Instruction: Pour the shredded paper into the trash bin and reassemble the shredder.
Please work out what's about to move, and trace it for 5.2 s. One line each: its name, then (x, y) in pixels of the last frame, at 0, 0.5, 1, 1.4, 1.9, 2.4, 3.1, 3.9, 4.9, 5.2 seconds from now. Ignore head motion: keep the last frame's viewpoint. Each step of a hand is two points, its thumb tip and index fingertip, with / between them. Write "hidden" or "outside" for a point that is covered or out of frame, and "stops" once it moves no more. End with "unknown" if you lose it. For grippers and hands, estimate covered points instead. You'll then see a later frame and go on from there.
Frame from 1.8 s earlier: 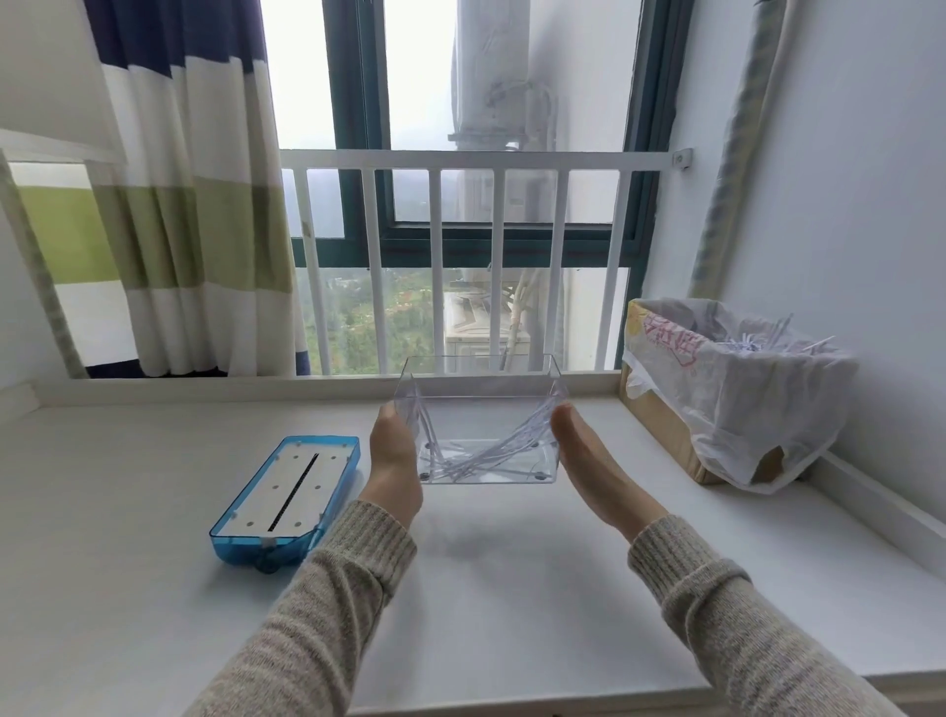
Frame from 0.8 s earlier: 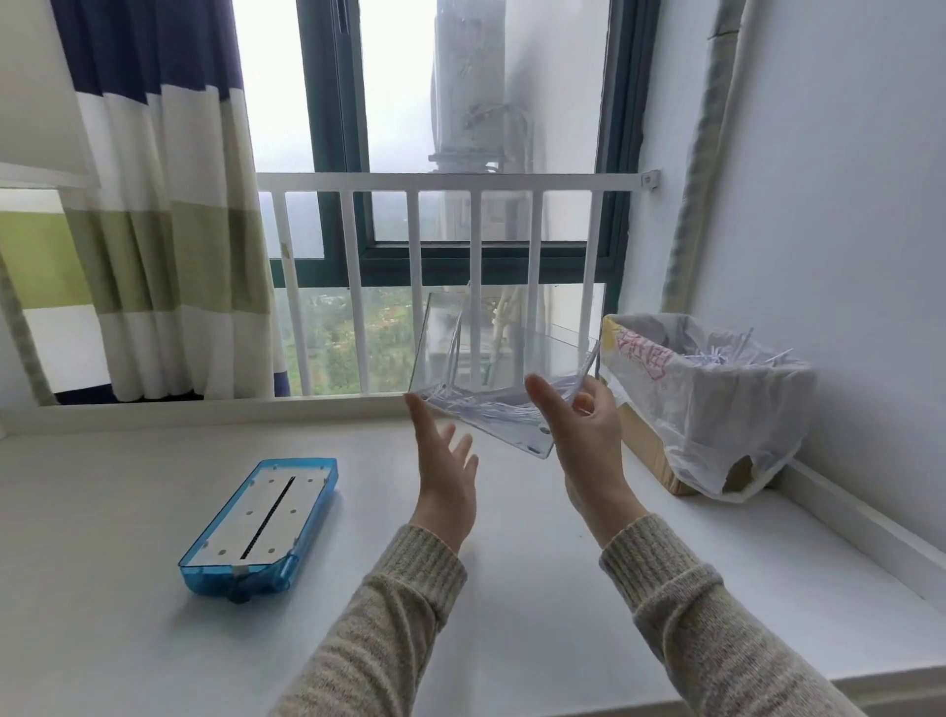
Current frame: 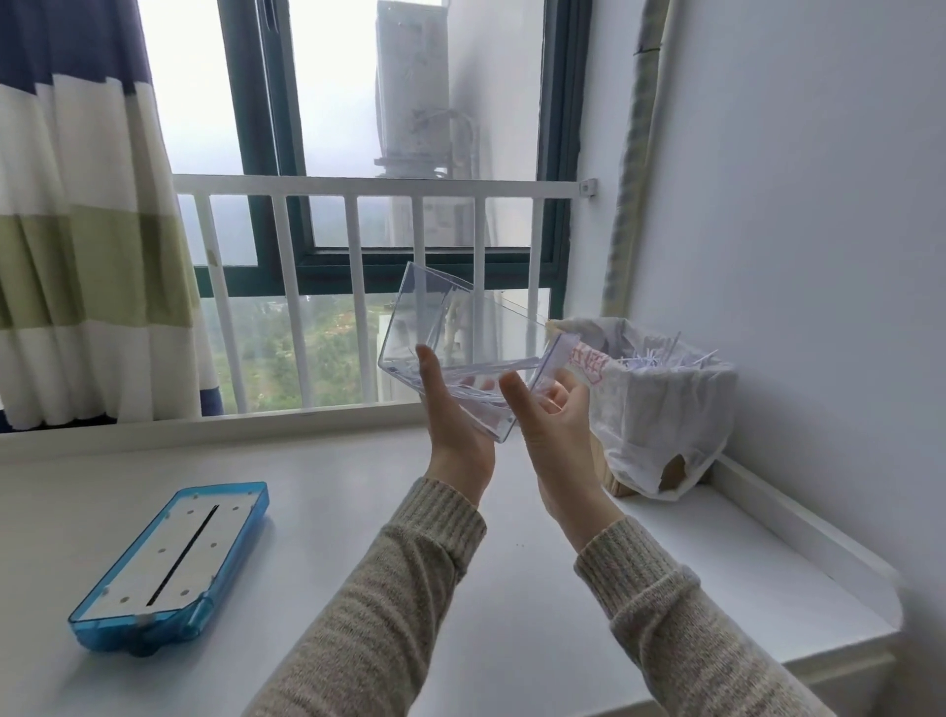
clear plastic shredder container: (473, 353) (519, 312) (545, 294) (563, 286) (580, 286) (610, 283) (621, 272) (579, 261) (528, 324) (491, 355)
bunch of shredded paper strips: (473, 380) (515, 333) (543, 321) (554, 321) (568, 321) hidden hidden hidden hidden hidden
left hand: (436, 340)/(440, 352) (478, 292)/(485, 318) (507, 275)/(520, 300) (546, 266)/(543, 283) (558, 258)/(530, 237) (616, 234)/(613, 231) (655, 236)/(654, 241) (559, 256)/(570, 237) (479, 321)/(477, 303) (381, 326)/(383, 325)
right hand: (501, 379)/(548, 364) (559, 352)/(571, 341) (575, 317)/(571, 329) (573, 314)/(563, 319) (584, 304)/(567, 312) (608, 295)/(572, 298) (623, 288)/(572, 285) (599, 284)/(565, 304) (543, 317)/(539, 328) (525, 356)/(511, 370)

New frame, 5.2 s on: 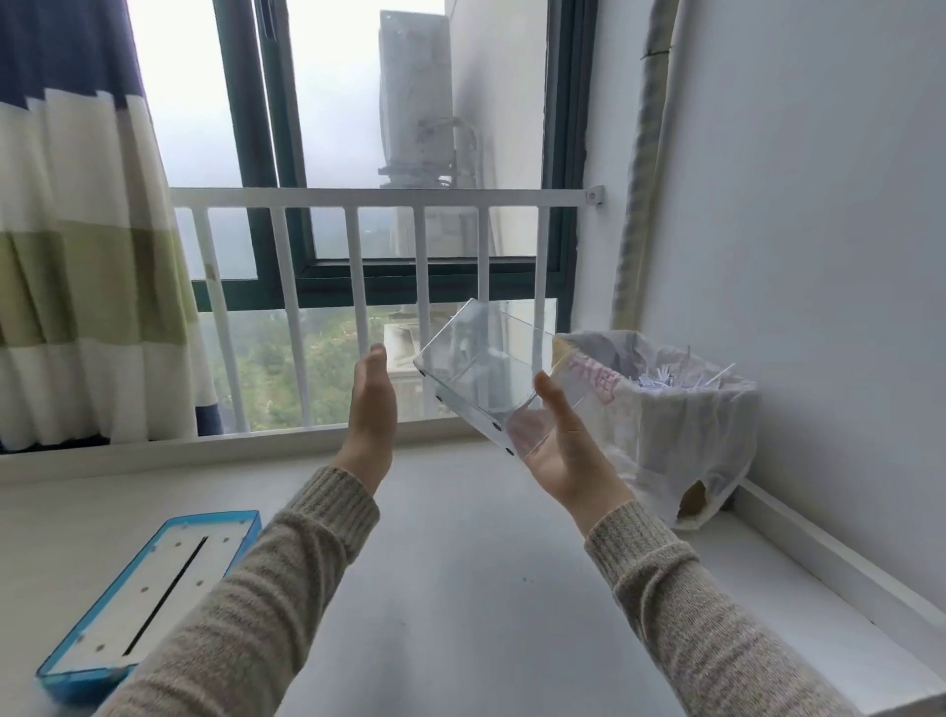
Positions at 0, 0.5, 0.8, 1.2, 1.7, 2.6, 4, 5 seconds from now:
clear plastic shredder container: (495, 375) (455, 422) (440, 432) (409, 440) (383, 456) (406, 506) (405, 531) (404, 536)
left hand: (377, 347)/(381, 344) (362, 352)/(393, 393) (386, 396)/(396, 414) (363, 403)/(365, 415) (333, 424)/(334, 428) (375, 495)/(334, 442) (386, 548)/(331, 472) (349, 564)/(311, 562)
right hand: (531, 378)/(517, 390) (508, 424)/(493, 425) (492, 434)/(480, 434) (471, 433)/(466, 430) (448, 441)/(449, 440) (466, 527)/(461, 447) (477, 571)/(454, 484) (478, 569)/(506, 570)

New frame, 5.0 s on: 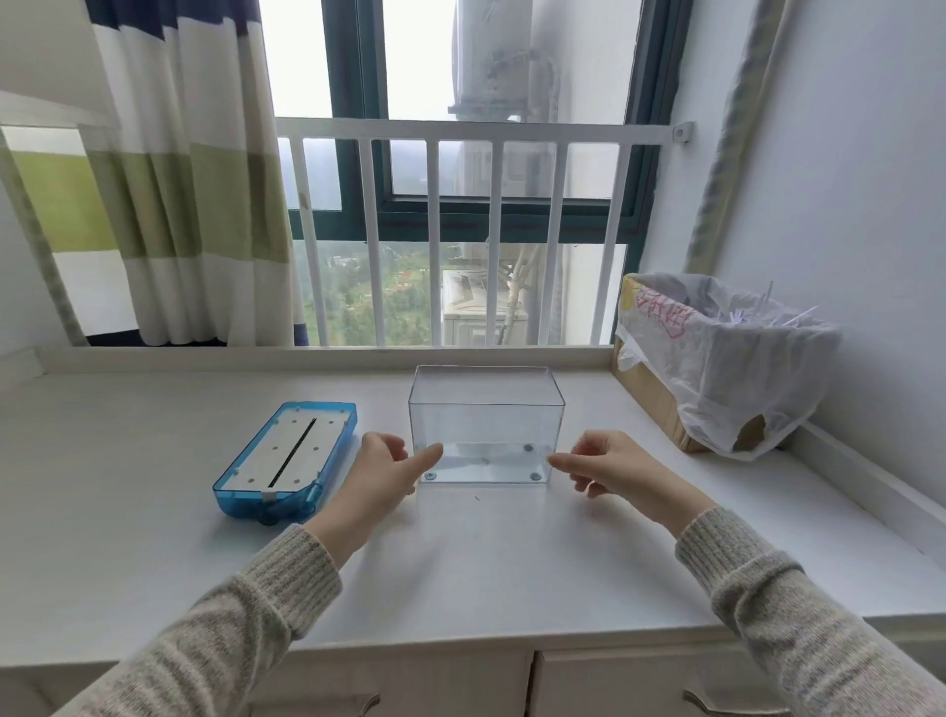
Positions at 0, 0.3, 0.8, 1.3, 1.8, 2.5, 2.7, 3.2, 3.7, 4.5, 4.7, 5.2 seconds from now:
blue shredder head with crank: (288, 460) (288, 460) (288, 460) (288, 460) (288, 460) (289, 458) (289, 456) (281, 448) (269, 415) (268, 386) stops
left hand: (438, 441)/(405, 440) (433, 470)/(419, 491) (407, 505)/(384, 521) (292, 443)/(272, 468) (261, 430)/(238, 461) (226, 405)/(264, 429) (226, 404)/(279, 435) (209, 393)/(277, 421) (178, 378)/(254, 383) (221, 369)/(280, 353) (220, 365)/(288, 351) (232, 377)/(301, 367)
right hand: (546, 461)/(569, 466) (524, 487)/(564, 487) (438, 495)/(473, 495) (377, 482)/(413, 486) (343, 468)/(368, 491) (351, 470)/(344, 474) (344, 484)/(320, 471) (328, 499)/(305, 444) (290, 469)/(294, 406) (313, 443)/(317, 385) (313, 442)/(323, 382) (325, 441)/(330, 385)

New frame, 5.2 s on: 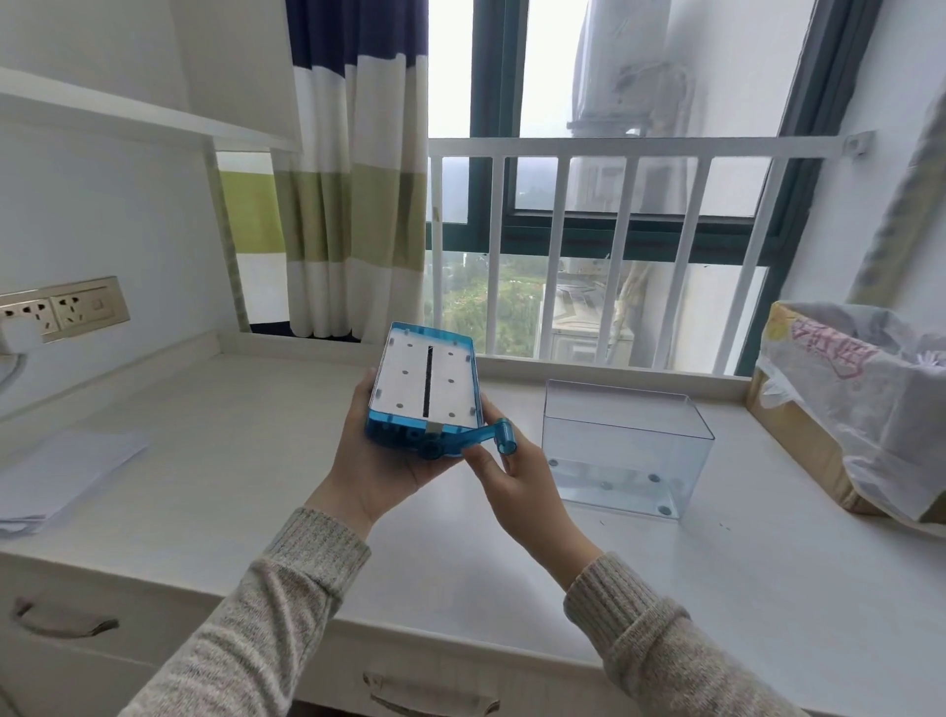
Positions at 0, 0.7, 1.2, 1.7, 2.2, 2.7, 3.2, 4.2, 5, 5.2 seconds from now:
blue shredder head with crank: (426, 389) (415, 387) (434, 386) (462, 380) (585, 353) (659, 377) (687, 375) (682, 391) (654, 380) (651, 378)
left hand: (393, 374)/(450, 371) (383, 378)/(410, 356) (355, 376)/(387, 351) (385, 354)/(409, 353) (495, 316)/(505, 338) (566, 327)/(564, 356) (587, 332)/(596, 361) (583, 447)/(593, 326) (582, 408)/(598, 324) (580, 404)/(592, 331)
right hand: (467, 444)/(475, 391) (413, 452)/(469, 397) (468, 403)/(503, 390) (528, 388)/(528, 381) (656, 392)/(728, 352) (694, 422)/(656, 364) (725, 391)/(694, 344) (695, 450)/(701, 340) (680, 423)/(659, 338) (673, 415)/(647, 343)

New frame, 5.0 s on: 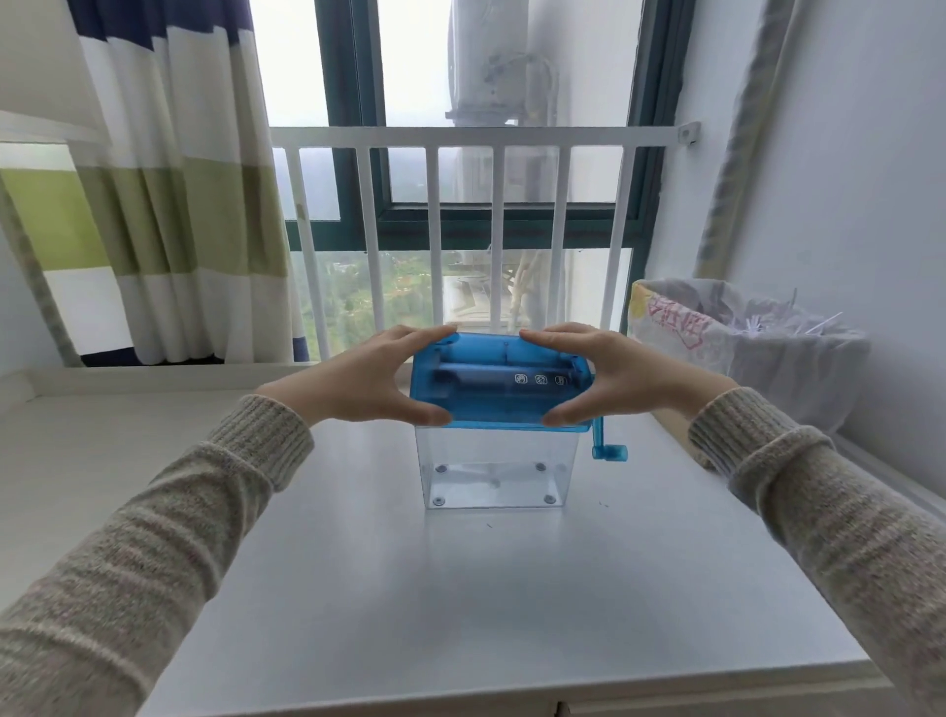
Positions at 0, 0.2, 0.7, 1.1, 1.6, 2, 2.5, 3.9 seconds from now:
blue shredder head with crank: (501, 381) (500, 380) (497, 384) (496, 387) (497, 396) stops
left hand: (449, 414)/(460, 323) (449, 410)/(456, 330) (447, 413)/(454, 337) (446, 413)/(453, 347) (450, 422)/(457, 359) (455, 384)/(457, 361) (450, 371)/(460, 357) (452, 369)/(460, 350)
right hand: (546, 415)/(522, 331) (540, 408)/(512, 337) (536, 407)/(508, 340) (532, 407)/(506, 345) (533, 415)/(508, 358) (530, 375)/(522, 353) (541, 366)/(526, 354) (554, 367)/(536, 354)

